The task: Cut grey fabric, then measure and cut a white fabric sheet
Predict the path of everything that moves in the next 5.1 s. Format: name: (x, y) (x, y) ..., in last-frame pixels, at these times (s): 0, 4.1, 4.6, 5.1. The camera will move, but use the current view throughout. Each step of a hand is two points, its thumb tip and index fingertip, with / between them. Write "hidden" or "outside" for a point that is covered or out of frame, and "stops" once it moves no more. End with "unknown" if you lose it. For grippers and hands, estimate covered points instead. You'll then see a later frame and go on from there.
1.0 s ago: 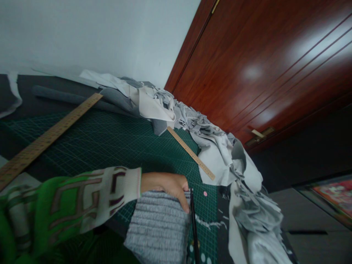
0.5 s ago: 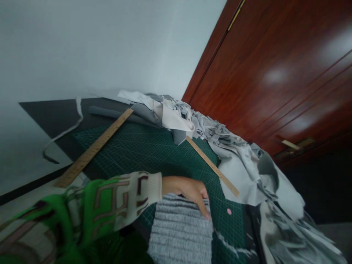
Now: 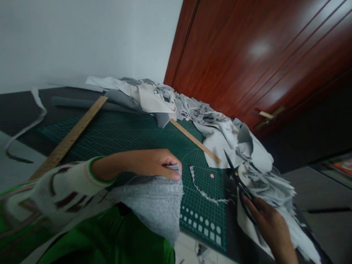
grey ribbed fabric piece: (154, 202) (197, 183) (212, 186) (183, 178)
black scissors: (239, 185) (231, 182) stops
left hand: (180, 180)/(172, 185) (143, 112)/(155, 119) (156, 139)/(163, 141) (151, 144)/(154, 148)
right hand: (245, 198)/(250, 211) (289, 254)/(317, 254) (250, 240)/(285, 217) (239, 202)/(230, 196)

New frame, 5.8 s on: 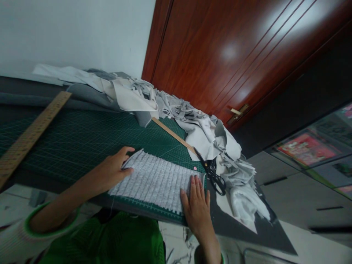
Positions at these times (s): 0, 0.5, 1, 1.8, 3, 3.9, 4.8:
grey ribbed fabric piece: (158, 183) (155, 180) (166, 180) (187, 198) (185, 193) (185, 193) (180, 199)
left hand: (132, 167)/(134, 152) (134, 164)/(135, 152) (161, 159)/(159, 143) (192, 182)/(207, 166) (176, 174)/(184, 160) (176, 174)/(183, 162) (175, 184)/(184, 167)
right hand: (183, 193)/(192, 179) (171, 197)/(180, 181) (175, 197)/(183, 181) (182, 207)/(180, 188) (186, 210)/(181, 191) (197, 209)/(189, 193) (186, 225)/(181, 210)

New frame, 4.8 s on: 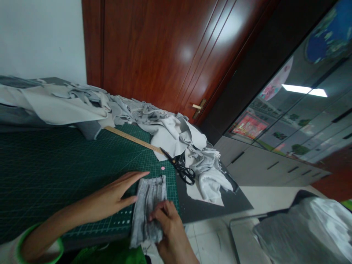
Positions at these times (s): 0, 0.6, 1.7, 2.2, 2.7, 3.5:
grey ribbed fabric piece: (147, 209) (170, 210) (176, 219) (182, 217) (203, 223) (184, 225)
left hand: (137, 196)/(147, 174) (155, 218)/(155, 224) (168, 196)/(167, 198) (162, 198)/(162, 195) (176, 212)/(188, 227) (198, 256)/outside
right hand: (157, 234)/(148, 221) (189, 209)/(183, 202) (196, 215)/(187, 213) (207, 221)/(201, 208) (203, 239)/(199, 218) (182, 230)/(172, 230)

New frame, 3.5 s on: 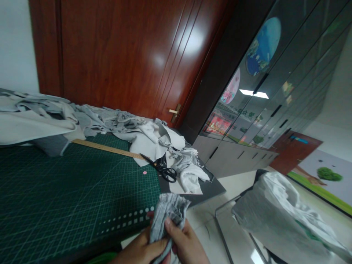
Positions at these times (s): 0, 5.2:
left hand: (177, 234)/(170, 253) (91, 174)/(84, 176)
right hand: (165, 220)/(157, 225) (158, 190)/(161, 196)

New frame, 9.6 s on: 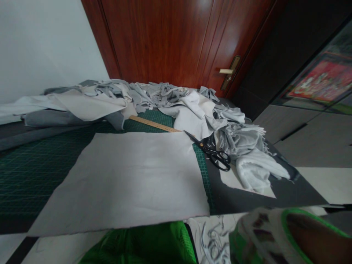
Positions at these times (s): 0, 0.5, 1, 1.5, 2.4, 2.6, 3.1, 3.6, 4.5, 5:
short wooden ruler: (155, 125) (155, 125) (155, 125) (155, 125) (147, 123) (147, 123) (155, 80) (135, 145) (127, 141) (126, 141)

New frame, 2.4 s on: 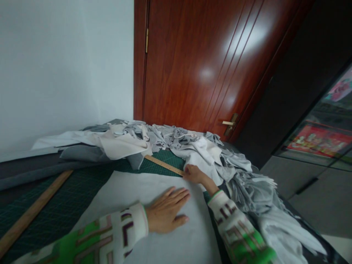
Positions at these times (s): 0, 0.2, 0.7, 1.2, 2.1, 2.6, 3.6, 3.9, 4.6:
short wooden ruler: (166, 166) (166, 165) (180, 133) (157, 190) (151, 185) (148, 183) (151, 183) (149, 183) (144, 182)
pink tailor's chalk: hidden hidden (165, 167) (165, 167) (165, 167) (165, 167) (169, 164) (168, 165) (171, 185)
left hand: (187, 221)/(191, 197) (187, 222)/(190, 197) (182, 228)/(189, 199) (139, 226)/(157, 198) (144, 218)/(154, 187) (144, 216)/(150, 189) (145, 210)/(149, 187) stops
right hand: (184, 177)/(185, 173) (183, 177)/(185, 175) (191, 153)/(188, 156) (188, 203)/(183, 202) (176, 194)/(175, 191) (173, 190)/(171, 188) (167, 169)/(168, 168) (168, 170)/(168, 170) (176, 190)/(172, 189)

